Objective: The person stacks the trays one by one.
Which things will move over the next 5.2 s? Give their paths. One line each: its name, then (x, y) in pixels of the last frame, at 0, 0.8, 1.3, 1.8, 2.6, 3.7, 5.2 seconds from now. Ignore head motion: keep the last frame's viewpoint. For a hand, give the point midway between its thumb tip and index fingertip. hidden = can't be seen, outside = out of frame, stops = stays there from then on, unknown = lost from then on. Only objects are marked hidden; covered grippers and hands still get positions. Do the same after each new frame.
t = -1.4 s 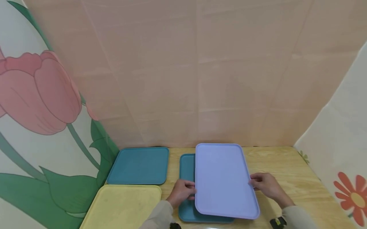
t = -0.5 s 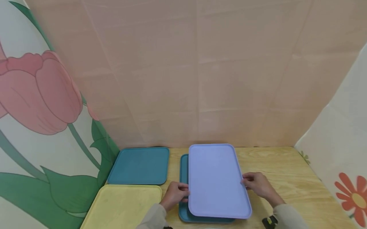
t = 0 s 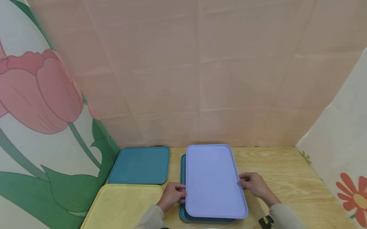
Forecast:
purple tray: (213, 180) (209, 182) (208, 183) (207, 183) stops
left hand: (194, 192) (191, 194) (190, 195) (190, 196) (189, 196) (188, 197) (163, 190)
right hand: (246, 181) (242, 182) (241, 183) (240, 183) (238, 184) (237, 186) (217, 183)

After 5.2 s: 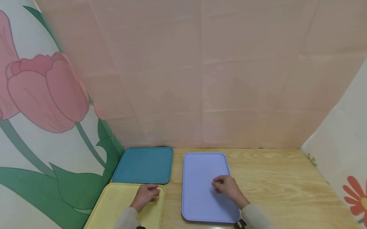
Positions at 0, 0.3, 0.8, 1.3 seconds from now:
left hand: (165, 190) (158, 190) (149, 191) (138, 193)
right hand: (220, 184) (212, 184) (205, 186) (197, 192)

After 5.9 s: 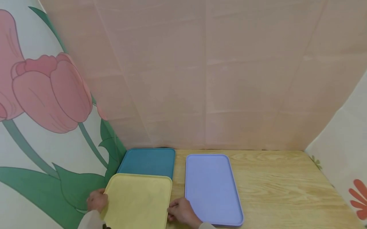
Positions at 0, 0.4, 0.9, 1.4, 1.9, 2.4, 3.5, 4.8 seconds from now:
yellow tray: (137, 204) (142, 200) (150, 195) (159, 192) (165, 191) (172, 189) (191, 187) (208, 190)
left hand: (111, 193) (115, 189) (124, 181) (132, 177) (139, 175) (147, 174) (166, 171) (180, 174)
right hand: (174, 212) (179, 208) (189, 203) (198, 200) (205, 199) (213, 198) (233, 197) (252, 203)

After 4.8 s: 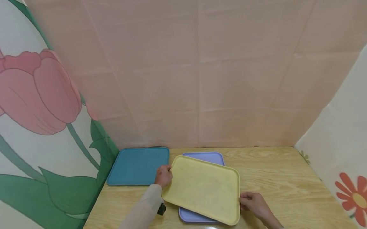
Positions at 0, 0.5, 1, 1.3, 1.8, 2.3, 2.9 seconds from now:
left hand: (175, 173) (177, 175) (173, 177) (179, 192) (191, 211) (195, 213) (185, 194)

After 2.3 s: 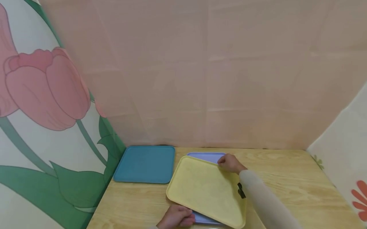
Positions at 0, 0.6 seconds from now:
left hand: (199, 214) (190, 194)
right hand: (226, 165) (235, 173)

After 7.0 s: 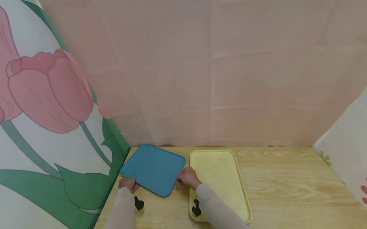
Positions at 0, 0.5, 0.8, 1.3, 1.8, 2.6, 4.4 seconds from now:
teal tray: (154, 169) (154, 174) (155, 179) (154, 182) (155, 183) (168, 178) (210, 178)
left hand: (138, 183) (137, 185) (136, 187) (134, 188) (136, 185) (147, 172) (190, 166)
right hand: (184, 179) (187, 176) (189, 173) (187, 171) (186, 175) (200, 178) unknown

